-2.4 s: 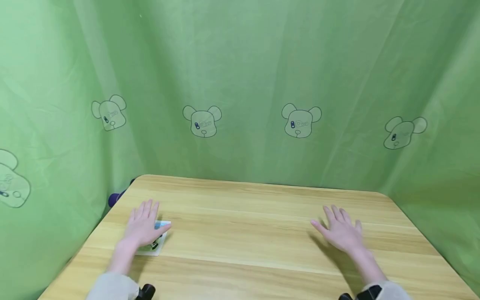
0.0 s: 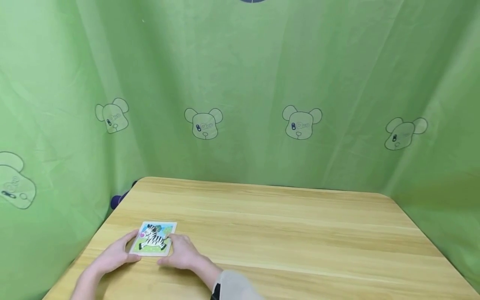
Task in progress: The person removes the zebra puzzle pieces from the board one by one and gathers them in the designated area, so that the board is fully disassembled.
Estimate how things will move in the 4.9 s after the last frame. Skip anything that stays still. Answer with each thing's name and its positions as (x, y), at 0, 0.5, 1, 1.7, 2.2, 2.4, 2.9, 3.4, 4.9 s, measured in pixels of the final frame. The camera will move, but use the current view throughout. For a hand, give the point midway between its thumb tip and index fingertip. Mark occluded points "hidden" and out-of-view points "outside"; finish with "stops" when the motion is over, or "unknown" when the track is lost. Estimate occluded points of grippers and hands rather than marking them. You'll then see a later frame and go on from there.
square wooden puzzle board: (153, 238) (170, 236) (189, 236) (224, 240) (245, 246) (251, 249) (257, 252) stops
blue zebra head puzzle piece: (148, 228) (148, 228) (148, 228) (148, 228) (148, 228) (148, 228) (148, 228) (148, 228) (248, 234)
left hand: (154, 242) (170, 241) (190, 239) (220, 244) (240, 251) (246, 254) (251, 257) (257, 267) (260, 276)
right hand: (177, 246) (196, 239) (217, 242) (251, 244) (273, 251) (279, 254) (286, 254) (273, 235) (257, 237)

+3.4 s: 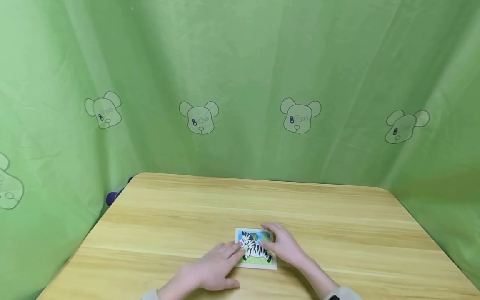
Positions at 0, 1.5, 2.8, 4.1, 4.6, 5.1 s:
blue zebra head puzzle piece: (245, 236) (245, 233) (289, 223) stops
left hand: (255, 264) (257, 273) (259, 274) unknown
right hand: (271, 231) (255, 233) (299, 218) (267, 226) (265, 234) (265, 234)

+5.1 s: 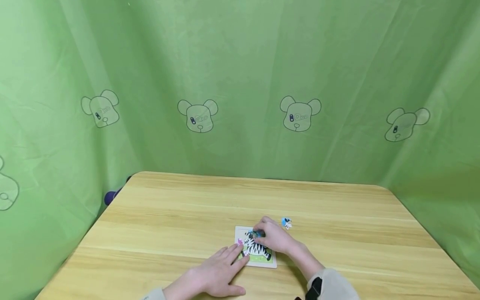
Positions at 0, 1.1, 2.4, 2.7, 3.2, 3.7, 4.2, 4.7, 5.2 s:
zebra mane puzzle piece: (256, 234) (255, 233) (302, 223) stops
right hand: (265, 234) (263, 232) (315, 220) (314, 219) (312, 217) (289, 224) (279, 235) stops

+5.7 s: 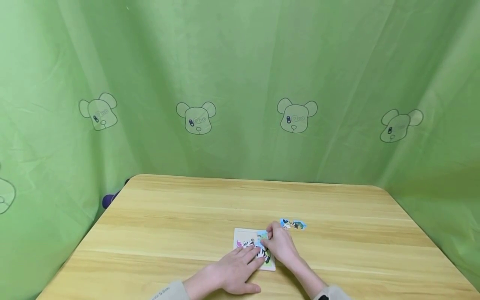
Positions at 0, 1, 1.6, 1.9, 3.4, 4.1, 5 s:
sky and tree puzzle piece: (263, 237) (300, 234) (318, 226) (316, 226) (311, 225) stops
right hand: (275, 235) (314, 230) (331, 223) (328, 223) (290, 225) (255, 242) (256, 243)

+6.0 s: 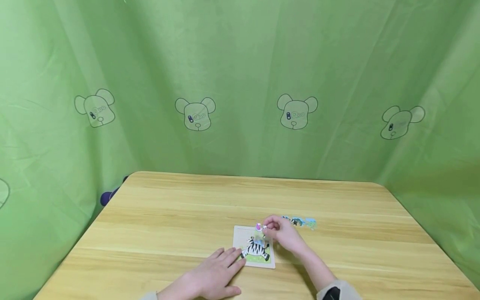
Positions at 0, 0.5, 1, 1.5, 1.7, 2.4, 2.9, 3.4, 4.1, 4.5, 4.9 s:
pink zebra muzzle puzzle piece: (262, 229) (285, 230) (286, 232) stops
striped zebra body puzzle piece: (253, 247) (253, 247) (253, 247) (253, 247) (253, 247) (253, 247) (253, 245) (253, 245) (257, 245) (265, 243) (289, 237)
right hand: (274, 228) (298, 227) (298, 229) (302, 226) (298, 225) (266, 234) (263, 241) (263, 242) (267, 237) (277, 234) (299, 230)

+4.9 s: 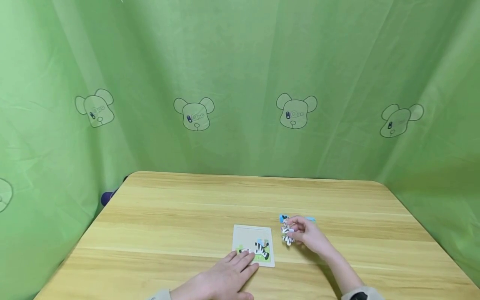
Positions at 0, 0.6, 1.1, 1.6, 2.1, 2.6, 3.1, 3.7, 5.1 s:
striped zebra body puzzle piece: (288, 236) (302, 234) stops
zebra rump puzzle piece: (262, 246) (262, 246) (262, 246) (262, 246) (262, 246) (262, 246) (262, 245) (265, 242) (314, 234)
right hand: (298, 229) (311, 229) (313, 230) (302, 227) (279, 235) (274, 240) (273, 241) (275, 238) (325, 230)

